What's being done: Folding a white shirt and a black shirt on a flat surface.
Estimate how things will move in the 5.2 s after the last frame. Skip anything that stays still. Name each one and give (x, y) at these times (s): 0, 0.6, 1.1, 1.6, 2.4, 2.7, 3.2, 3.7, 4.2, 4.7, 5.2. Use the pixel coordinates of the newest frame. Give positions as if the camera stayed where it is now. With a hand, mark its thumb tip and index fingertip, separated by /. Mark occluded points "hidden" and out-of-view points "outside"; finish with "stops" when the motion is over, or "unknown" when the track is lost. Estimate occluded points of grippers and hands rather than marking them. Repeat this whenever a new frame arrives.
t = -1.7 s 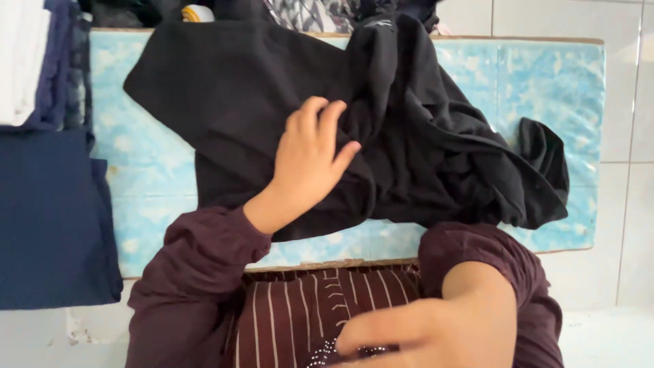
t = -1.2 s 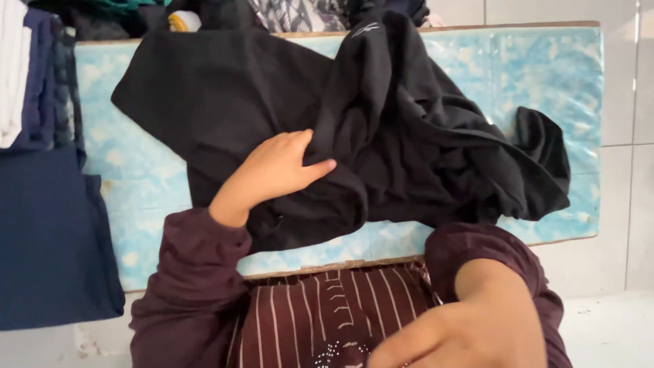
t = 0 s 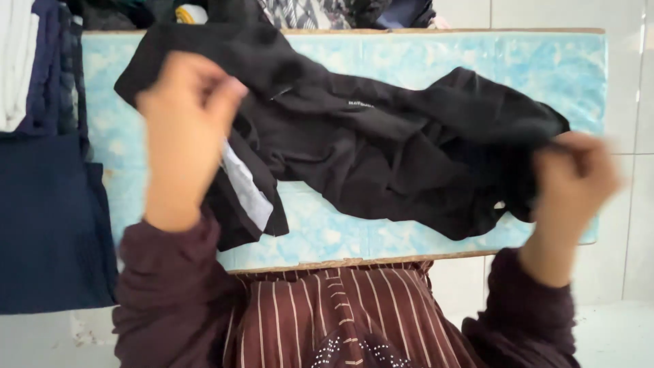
black button-up shirt: (353, 138) (376, 143) (358, 126) (359, 125) (359, 129) (360, 125) (372, 128) (372, 125) (372, 124) (362, 125) (349, 119)
left hand: (240, 83)/(219, 78) outside (341, 120)/(329, 84) (359, 138)/(349, 127) (362, 197)/(371, 173) (368, 135)/(348, 118) (372, 94)/(356, 83) (375, 107)/(367, 96) (374, 112)/(369, 108) (354, 109)/(365, 92) (377, 132)/(384, 108)
right hand: (551, 160)/(556, 154) (636, 44)/(604, 41) (478, 123)/(483, 113) (497, 135)/(495, 134) (400, 154)/(405, 146) (422, 148)/(420, 143) (396, 167)/(404, 162) (423, 132)/(429, 139) (408, 125)/(429, 135) (415, 123)/(410, 105) (404, 130)/(404, 107)

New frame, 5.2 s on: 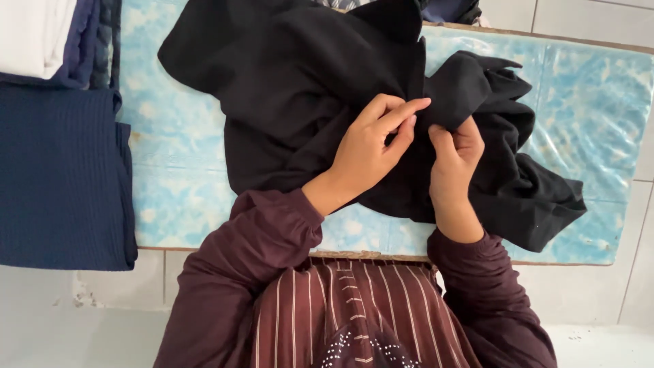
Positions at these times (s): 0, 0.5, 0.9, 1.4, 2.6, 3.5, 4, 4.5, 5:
black button-up shirt: (383, 107) (385, 108) (385, 107) (385, 111) (377, 118) (377, 118) (377, 121) (377, 120) (381, 117)
left hand: (413, 123)/(426, 99) (420, 128)/(430, 112) (416, 131)/(423, 121) (414, 124)/(413, 112) (382, 173)/(380, 164) (407, 170)/(410, 159) (400, 171)/(405, 162) (391, 165)/(381, 146) (403, 166)/(388, 148)
right hand: (436, 125)/(439, 102) (428, 132)/(438, 128) (428, 141)/(427, 132) (419, 130)/(427, 131) (433, 175)/(442, 171) (432, 180)/(424, 174) (408, 180)/(411, 178) (401, 174)/(411, 172) (405, 182)/(427, 170)

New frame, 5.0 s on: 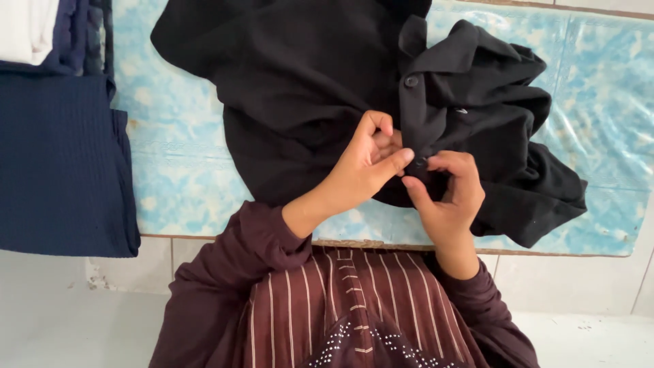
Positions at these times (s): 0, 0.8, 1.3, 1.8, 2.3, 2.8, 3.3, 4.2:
black button-up shirt: (383, 102) (389, 101) (385, 92) (380, 82) stops
left hand: (406, 155)/(390, 135) (384, 56)/(366, 6) (378, 111)/(373, 90) (403, 133)/(394, 126) (403, 128)/(396, 123) (404, 132)/(397, 127) (405, 133)/(397, 126) (406, 128)/(397, 121)
right hand: (408, 172)/(432, 160) (438, 150)/(450, 139) (454, 117)/(482, 93) (411, 137)/(415, 137) (410, 138)/(418, 123) (434, 126)/(433, 122) (413, 132)/(419, 123) (418, 133)/(417, 132)

